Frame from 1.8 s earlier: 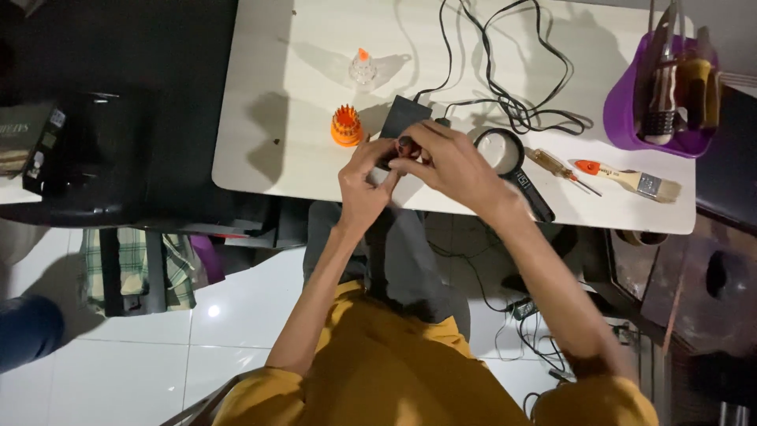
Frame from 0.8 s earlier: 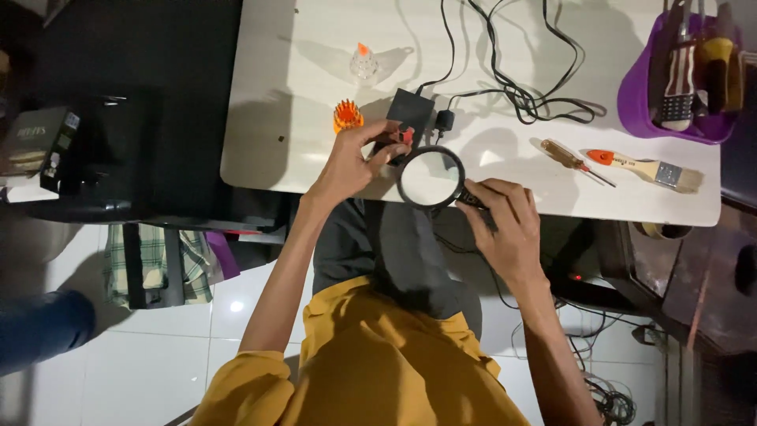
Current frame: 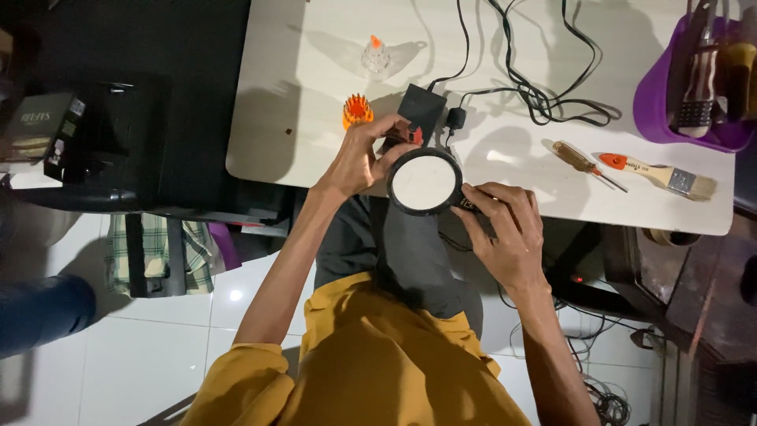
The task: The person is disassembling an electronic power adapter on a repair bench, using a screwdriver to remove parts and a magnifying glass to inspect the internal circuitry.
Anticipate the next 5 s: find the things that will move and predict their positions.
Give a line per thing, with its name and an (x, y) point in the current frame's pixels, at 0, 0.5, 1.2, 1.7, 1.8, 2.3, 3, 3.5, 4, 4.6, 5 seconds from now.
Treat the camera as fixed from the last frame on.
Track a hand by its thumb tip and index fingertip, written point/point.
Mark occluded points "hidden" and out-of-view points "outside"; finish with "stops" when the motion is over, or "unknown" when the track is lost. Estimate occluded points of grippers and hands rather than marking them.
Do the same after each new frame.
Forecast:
black magnifying glass: (448, 193) (448, 192) (517, 163) (521, 157) stops
red-handled bit screwdriver: (415, 137) (411, 136) (411, 135) (417, 142) (419, 139) hidden hidden (469, 161) (449, 168) (471, 186) (485, 189)
left hand: (415, 144)/(419, 138) (420, 145)/(417, 135) (421, 146)/(419, 134) (419, 158)/(417, 137) (417, 160)/(416, 139) (421, 167)/(401, 127) (418, 168)/(402, 130) (423, 165)/(414, 133) (416, 151)/(418, 147) (351, 123)/(365, 115) (362, 110)/(362, 120)
right hand: (460, 205)/(465, 188) (458, 203)/(463, 186) (513, 173)/(526, 162) (471, 151)/(500, 116) (424, 152)/(441, 107) (418, 146)/(438, 151) (432, 149)/(436, 152) (443, 157)/(440, 142) (431, 161)/(426, 145) (449, 177)/(444, 171) (469, 177)/(465, 170)

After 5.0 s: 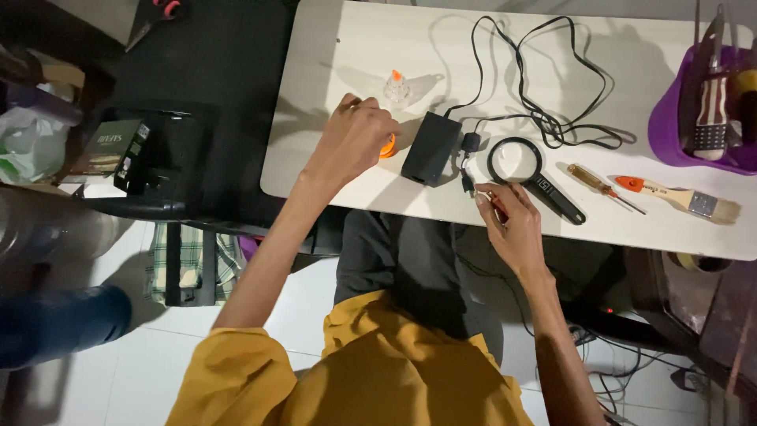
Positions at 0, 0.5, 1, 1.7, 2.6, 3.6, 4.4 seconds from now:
red-handled bit screwdriver: (497, 208) hidden hidden hidden (421, 150) hidden hidden
orange screwdriver bit holder: (387, 144) (387, 144) (387, 144) (387, 144) (364, 136) (345, 135) (345, 135)
bunch of tools (flag-patterned screwdriver, dark pliers, file): (707, 102) (707, 102) (707, 102) (707, 102) (707, 102) (707, 102) (695, 56)
left hand: (382, 136)/(382, 144) (385, 129)/(384, 132) (390, 110)/(384, 125) (380, 114)/(387, 132) (358, 145)/(365, 134) (431, 178)/(422, 135) (424, 179)/(413, 138)
right hand: (481, 197)/(477, 191) (489, 194)/(473, 175) (491, 194)/(476, 174) (485, 195)/(469, 174) (411, 151)/(420, 125) (726, 94)/(726, 93) (686, 66)/(705, 72)

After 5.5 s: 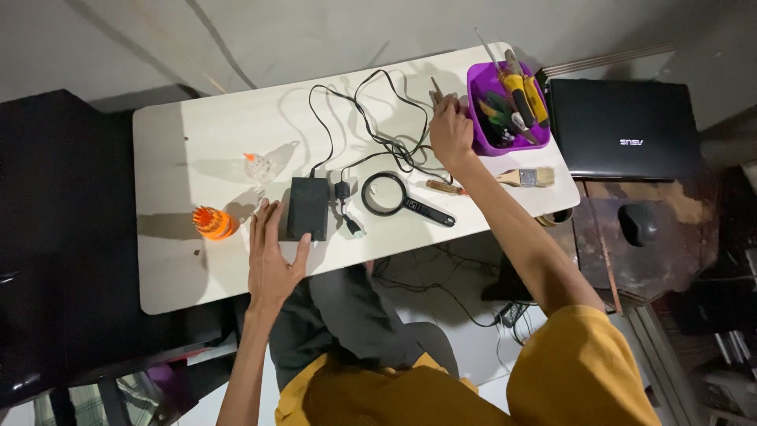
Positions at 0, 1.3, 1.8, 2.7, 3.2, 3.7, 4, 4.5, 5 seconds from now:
bunch of tools (flag-patterned screwdriver, dark pliers, file): (444, 109) (443, 136) stops
yellow-handled pliers: (517, 90) (515, 83) (437, 125) (444, 143) stops
long amber-handled screwdriver: (503, 73) (503, 73) (503, 73) (503, 73) (498, 79) (498, 87) (499, 85) (496, 87) (492, 89)
left hand: (309, 234)/(282, 203) (315, 241)/(290, 207) (389, 239)/(394, 210) (389, 241)/(387, 208) stops
right hand: (441, 113)/(452, 98) (504, 95)/(536, 69) (420, 132)/(438, 121) (497, 96)/(508, 76) (497, 121)/(511, 95) (487, 121)/(509, 110) (492, 113)/(507, 108) (486, 114)/(507, 109) (483, 131)/(507, 110)

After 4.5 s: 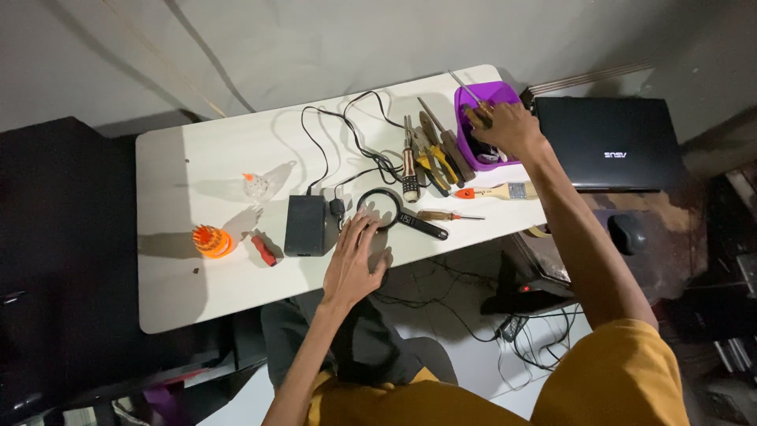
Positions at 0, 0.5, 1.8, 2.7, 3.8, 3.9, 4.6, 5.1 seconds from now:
long amber-handled screwdriver: (481, 105) (478, 107) (478, 105) (477, 109) (488, 100) (490, 101) (496, 96) (497, 91)
left hand: (382, 254)/(379, 222) (382, 256)/(379, 221) (385, 249)/(378, 216) (387, 251)/(380, 217) (482, 167)/(474, 141) (486, 151)/(477, 128) (478, 137)/(474, 124) (489, 126)/(472, 126)
right hand: (474, 131)/(494, 126) (472, 146)/(494, 126) (467, 144)/(490, 128) (470, 138)/(491, 113) (471, 128)/(492, 122) (472, 124)/(493, 121) (479, 116)/(497, 118) (486, 109)/(499, 112)

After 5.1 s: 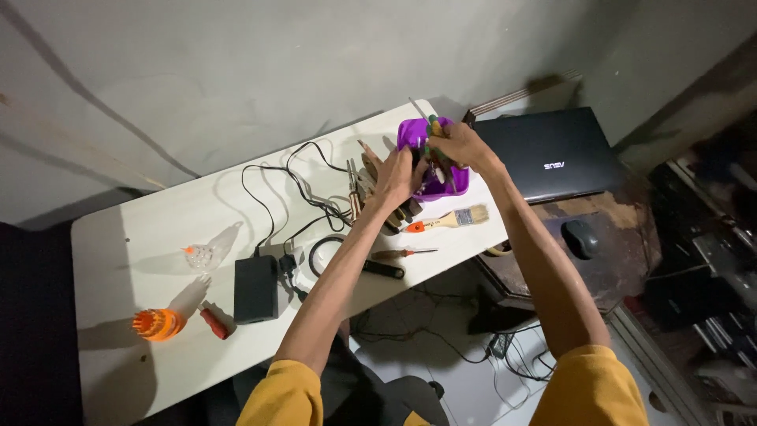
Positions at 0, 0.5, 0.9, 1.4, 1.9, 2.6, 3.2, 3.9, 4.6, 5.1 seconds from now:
hex key set in green and black holder: (426, 154) (415, 147) (406, 150) (409, 165) (410, 174) (382, 188) (380, 188) (378, 188) (399, 180) (414, 135)
small silver hex key: hidden hidden hidden hidden hidden hidden hidden (407, 195) (421, 197) (454, 232)
long amber-handled screwdriver: (433, 125) (434, 126) (421, 134) stops
left hand: (429, 161)/(414, 163) (412, 147)/(403, 143) (391, 156)/(396, 148) (405, 174)/(398, 157) (408, 186)/(396, 164) (390, 182)/(378, 180) (398, 178)/(384, 179) (390, 181)/(373, 185) (407, 167)/(395, 170) (417, 129)/(413, 132)
right hand: (426, 144)/(440, 143) (429, 141)/(435, 140) (429, 153)/(436, 147) (417, 156)/(419, 147) (421, 163)/(416, 156) (416, 188)/(409, 183) (399, 197)/(403, 191) (407, 199)/(409, 197) (427, 195)/(423, 197) (460, 231)/(455, 242)

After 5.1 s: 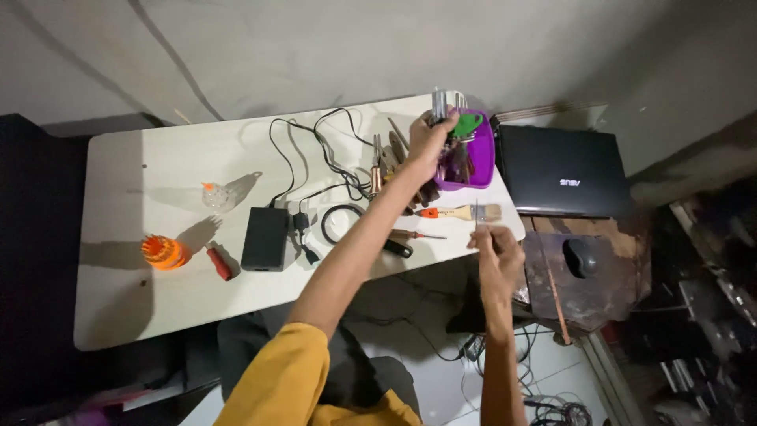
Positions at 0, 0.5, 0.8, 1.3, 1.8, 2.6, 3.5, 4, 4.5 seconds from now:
hex key set in green and black holder: (454, 122) (471, 146) (469, 141) (457, 146) (433, 163) stops
small silver hex key: (477, 222) (478, 233) (466, 236) (447, 237) (342, 287) (277, 248) (263, 257) (257, 260) (254, 263)
left hand: (458, 117)/(451, 119) (474, 157)/(468, 142) (472, 157)/(467, 140) (450, 165)/(455, 138) (336, 286)/(344, 279) (246, 280)/(251, 269) (256, 272)/(253, 273) (267, 262)/(263, 267) (267, 264)/(260, 271)
right hand: (483, 223)/(476, 232) (480, 240)/(475, 245) (471, 242)/(466, 247) (450, 245)/(449, 253) (345, 291)/(347, 291) (279, 251)/(286, 240) (268, 263)/(268, 255) (268, 259)/(257, 255) (265, 256)/(255, 259)

